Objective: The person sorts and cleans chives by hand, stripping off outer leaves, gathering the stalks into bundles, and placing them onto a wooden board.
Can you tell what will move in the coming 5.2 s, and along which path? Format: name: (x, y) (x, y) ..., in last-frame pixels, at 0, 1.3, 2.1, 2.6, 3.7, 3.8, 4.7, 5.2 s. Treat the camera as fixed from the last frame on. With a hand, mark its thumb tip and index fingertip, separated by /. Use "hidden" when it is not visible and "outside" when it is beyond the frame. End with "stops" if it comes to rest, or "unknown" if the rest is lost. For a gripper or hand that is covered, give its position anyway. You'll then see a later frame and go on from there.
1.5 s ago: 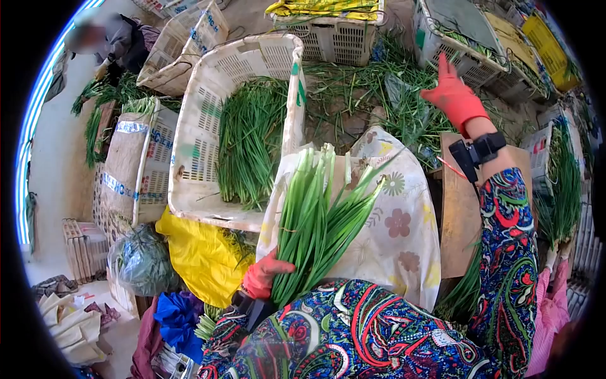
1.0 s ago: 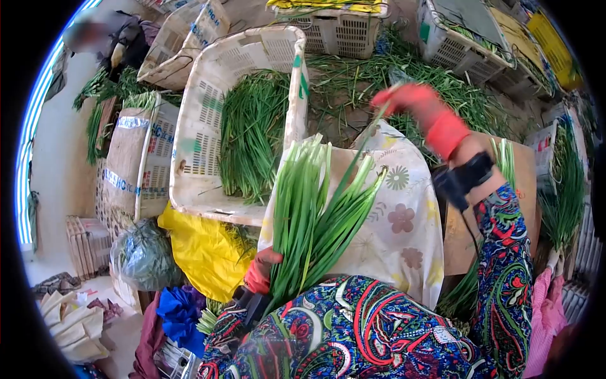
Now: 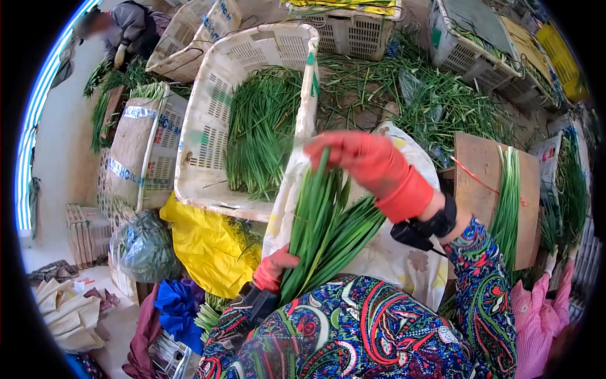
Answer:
bunch of green chives: (322, 226) (322, 217) (342, 230) (343, 223) (338, 219) (339, 219) (351, 229) (346, 223)
left hand: (298, 267)/(316, 244) (293, 268)/(313, 240) (310, 262)/(325, 235) (314, 275)/(324, 233) (318, 269)/(320, 224) (321, 270)/(323, 223) (332, 269)/(335, 232) (318, 271)/(323, 226)
right hand: (333, 158)/(318, 152) (376, 126)/(382, 123) (355, 182)/(343, 179) (445, 65)/(442, 53) (357, 184)/(351, 174) (360, 177)/(354, 170) (354, 185)/(345, 183) (474, 89)/(476, 80)

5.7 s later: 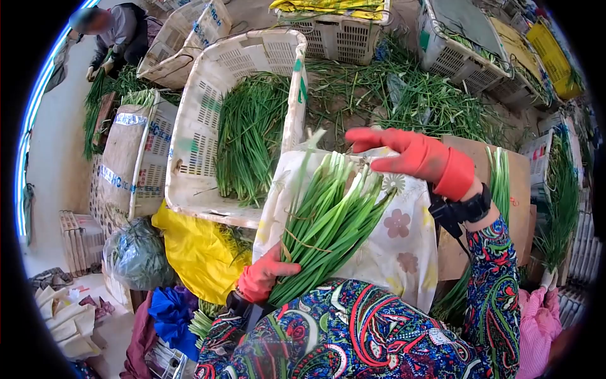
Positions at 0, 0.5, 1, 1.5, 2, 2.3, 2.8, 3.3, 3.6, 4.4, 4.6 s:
bunch of green chives: (329, 227) (341, 234) (336, 231) (336, 233) (322, 229) (324, 207) (320, 224) (312, 216) (335, 211) (363, 201) (441, 146)
left hand: (300, 270)/(308, 235) (312, 277)/(322, 237) (311, 274)/(318, 234) (315, 271)/(320, 236) (311, 266)/(310, 224) (308, 263)/(306, 225) (287, 262)/(301, 232) (287, 250)/(299, 222) (317, 244)/(322, 222) (350, 222)/(358, 212) (374, 180)/(384, 154)
right hand: (376, 167)/(352, 136) (355, 168)/(320, 154) (436, 96)/(431, 70) (348, 202)/(346, 199) (344, 187)/(353, 168) (299, 254)/(306, 242) (409, 73)/(390, 59) (398, 149)/(371, 154) (373, 135)/(344, 113) (392, 114)/(371, 108) (541, 48)/(512, 13)

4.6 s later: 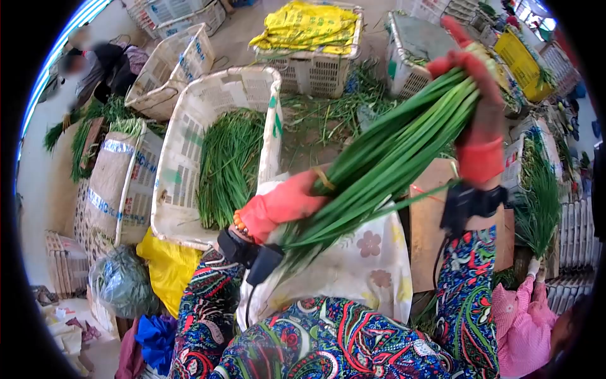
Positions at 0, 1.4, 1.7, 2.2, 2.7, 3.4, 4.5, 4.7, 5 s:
bunch of green chives: (383, 163) (298, 166) (290, 168) (307, 160) (294, 166) (279, 194) (277, 197) (277, 200) (269, 209)
left hand: (333, 199)/(342, 177) (286, 217)/(311, 218) (286, 219)/(297, 211) (278, 223)/(267, 196) (285, 252)/(288, 239) (268, 269)/(266, 246) (260, 280)/(259, 260) (260, 279)/(259, 263) (258, 278)/(260, 266)
right hand: (466, 60)/(443, 35) (274, 275)/(258, 253) (276, 260)/(254, 246) (274, 197)/(263, 196) (276, 238)/(268, 231) (291, 202)/(296, 213) (299, 223)/(285, 207) (277, 252)/(266, 233) (280, 257)/(269, 240)

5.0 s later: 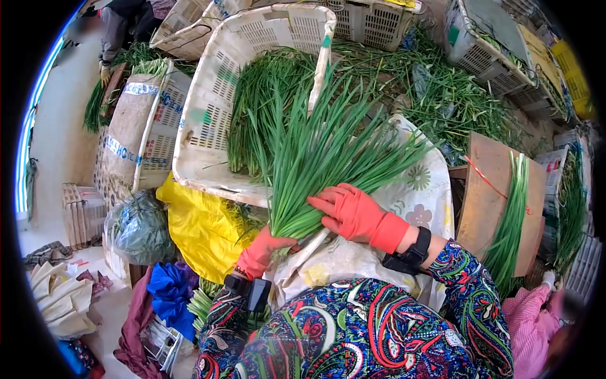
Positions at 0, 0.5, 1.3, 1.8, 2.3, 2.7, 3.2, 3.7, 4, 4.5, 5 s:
bunch of green chives: (320, 163) (298, 172) (320, 184) (510, 166) (501, 226) (492, 211) stops
red tying string: (487, 182) (487, 182) (487, 182) (487, 182) (487, 182) (487, 182) (487, 182) (489, 197) (493, 202) stops
left hand: (294, 243)/(298, 227) (278, 232)/(285, 218) (251, 291)/(258, 277) (304, 154)/(306, 164) (382, 158)/(388, 155) (399, 167)/(402, 162) (484, 185)/(484, 176) (474, 191)/(478, 191) (484, 192)/(487, 187) (519, 146)/(513, 145) (460, 5)/(457, 0)
right hand: (325, 222)/(314, 200) (328, 158)/(322, 123) (302, 226)/(258, 211) (545, 227)/(569, 197) (499, 200)/(533, 195) (492, 217)/(502, 200) (492, 240)/(499, 228) (501, 223)/(533, 207) (501, 217)/(531, 209) stops

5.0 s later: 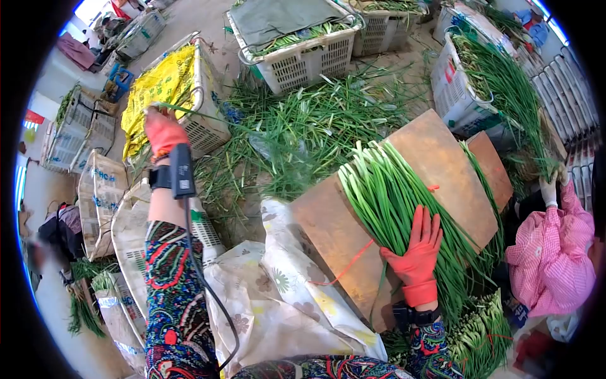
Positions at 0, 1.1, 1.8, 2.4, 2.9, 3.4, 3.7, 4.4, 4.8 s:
bunch of untrimmed green chives: hidden hidden hidden (194, 294) (199, 283) (174, 294) (163, 297) (150, 324) (98, 296)
left hand: (167, 110)/(162, 109) (168, 332)/(172, 327) (216, 291)/(205, 302) (208, 307)/(198, 308) (213, 301)/(207, 302) (178, 306)/(184, 303) (170, 317)/(176, 312) (142, 360)/(153, 347) (141, 354)/(124, 339)
right hand: (384, 250)/(422, 208) (182, 291)/(171, 281) (172, 272)/(170, 272) (173, 272)/(173, 271) (175, 271)/(173, 271) (174, 272)/(174, 271) (177, 303)/(159, 307) (155, 315)/(133, 317) (84, 285)/(73, 271)

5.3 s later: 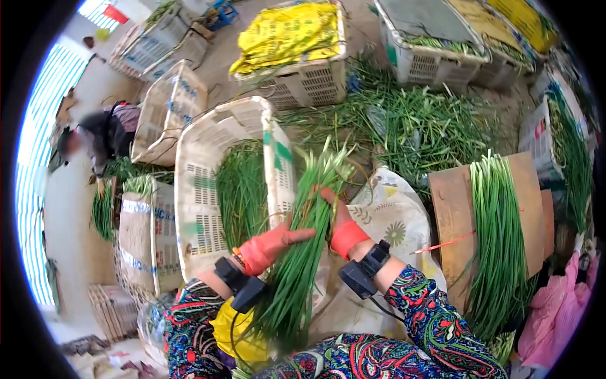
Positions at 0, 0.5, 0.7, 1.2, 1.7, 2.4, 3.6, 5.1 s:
bunch of untrimmed green chives: (303, 242) (324, 203) (325, 213) (329, 216) (321, 144) (280, 255) (284, 260) (293, 258)
left hand: (312, 229)/(316, 219) (327, 184)/(330, 187) (326, 202)/(333, 200) (338, 192)/(341, 191) (324, 178)/(325, 181) (266, 324)/(264, 315) (250, 312)/(245, 292) (251, 309)/(248, 292)
right hand: (323, 187)/(312, 190) (334, 168)/(323, 177) (328, 180)/(321, 188) (333, 187)/(328, 187) (348, 121)/(333, 123) (387, 126)/(375, 119) (327, 184)/(322, 189) (358, 213)/(335, 207)

